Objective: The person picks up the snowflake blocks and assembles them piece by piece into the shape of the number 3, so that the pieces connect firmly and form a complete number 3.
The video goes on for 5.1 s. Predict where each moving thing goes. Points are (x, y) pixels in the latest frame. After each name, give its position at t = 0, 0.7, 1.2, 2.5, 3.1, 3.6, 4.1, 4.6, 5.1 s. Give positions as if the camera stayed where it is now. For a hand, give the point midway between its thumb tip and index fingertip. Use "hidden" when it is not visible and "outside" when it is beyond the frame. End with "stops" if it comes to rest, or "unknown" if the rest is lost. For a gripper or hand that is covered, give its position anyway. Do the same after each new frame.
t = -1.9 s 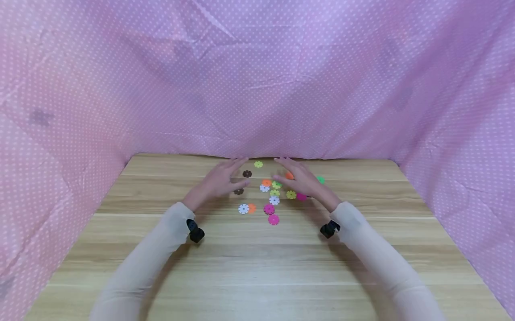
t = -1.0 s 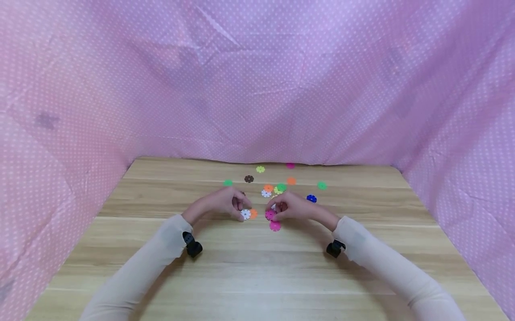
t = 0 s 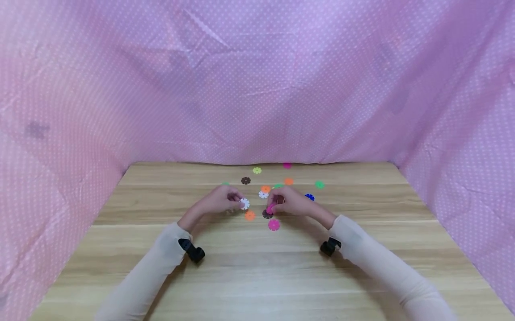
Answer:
white snowflake block: (245, 204) (258, 179) (258, 179) (256, 182) (258, 185) (259, 184) (252, 179) stops
pink snowflake block: (271, 209) (269, 176) (268, 176) (263, 181) (265, 183) (265, 183) (260, 178) (258, 179) (257, 181)
left hand: (242, 207) (257, 179) (257, 178) (255, 181) (257, 183) (258, 182) (251, 178) (249, 178) (247, 179)
right hand: (267, 209) (268, 177) (268, 176) (264, 184) (265, 185) (266, 185) (269, 185) (270, 214) (269, 228)

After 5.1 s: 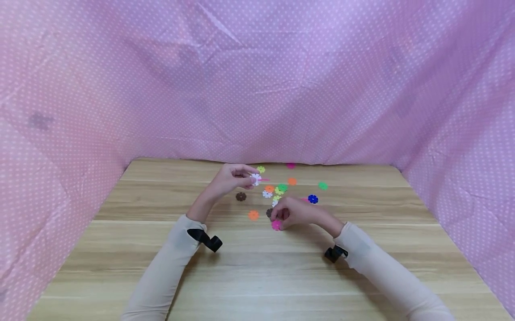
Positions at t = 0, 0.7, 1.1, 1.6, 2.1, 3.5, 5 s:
pink snowflake block: (277, 225) (272, 192) (271, 177) (270, 176) (270, 177) stops
right hand: (274, 228) (271, 192) (270, 176) (271, 175) (270, 176) stops

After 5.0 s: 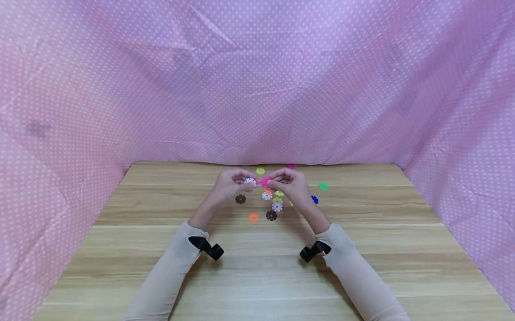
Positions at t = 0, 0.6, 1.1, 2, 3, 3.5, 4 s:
white snowflake block: (250, 183) (249, 198) (249, 196) (249, 196) (249, 195) (249, 194) (246, 191)
brown snowflake block: (271, 215) (271, 215) (271, 215) (273, 214) (270, 179) stops
right hand: (266, 181) (264, 182) (268, 204) (270, 218) (269, 179) stops

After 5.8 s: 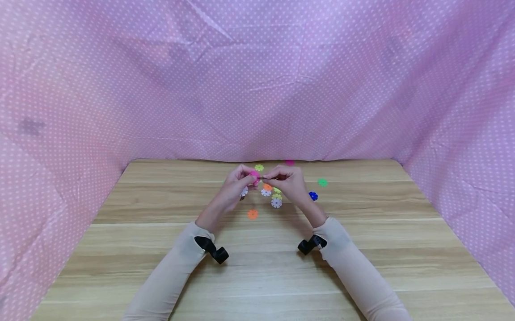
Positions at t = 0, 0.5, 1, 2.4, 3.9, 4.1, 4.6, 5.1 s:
white snowflake block: (244, 191) (240, 191) (232, 186) (233, 188) (234, 187) stops
pink snowflake block: (255, 177) (250, 178) (242, 172) (246, 178) (245, 174) stops
brown snowflake block: (263, 178) (258, 180) (251, 172) (254, 179) (254, 174) (255, 175) stops
orange snowflake block: (253, 214) (253, 214) (253, 214) (254, 215) (265, 176) stops
left hand: (254, 176) (251, 175) (242, 170) (244, 173) (244, 170) (245, 171) (247, 172) (252, 174)
right hand: (262, 179) (259, 181) (255, 198) (251, 219) (264, 174) stops

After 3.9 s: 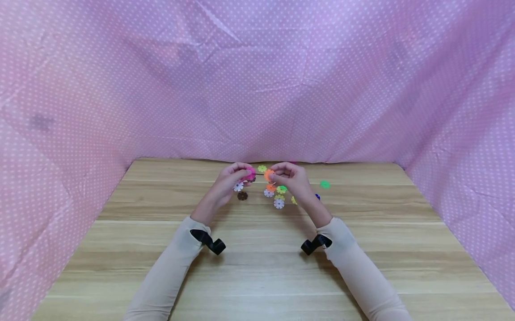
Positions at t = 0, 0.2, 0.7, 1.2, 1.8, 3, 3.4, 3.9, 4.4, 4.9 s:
white snowflake block: (238, 186) (239, 186) (240, 187) (242, 188) (243, 189) (248, 202) stops
pink snowflake block: (249, 174) (250, 174) (252, 175) (252, 172) (254, 172) (255, 190) (251, 188) (248, 187) stops
orange snowflake block: (269, 176) (268, 176) (269, 177) (269, 177) (270, 177) (268, 178) (265, 177) (262, 175) (261, 175) (258, 174)
left hand: (248, 170) (249, 170) (252, 171) (256, 174) (259, 174) (264, 178) (260, 177) (257, 176) stops
right hand: (268, 174) (267, 175) (267, 176) (268, 175) (269, 175) (269, 175) (270, 178) (274, 196) (276, 205) (278, 205)

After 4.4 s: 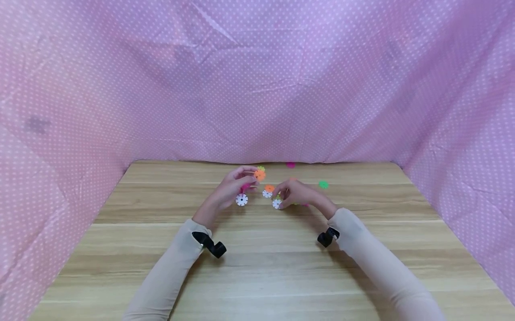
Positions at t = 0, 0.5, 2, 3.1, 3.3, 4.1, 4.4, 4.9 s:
white snowflake block: (277, 203) (279, 205) (267, 178) (264, 176) stops
right hand: (274, 205) (276, 205) (264, 178) (264, 177) (264, 177) (264, 179) (269, 182) (293, 192)

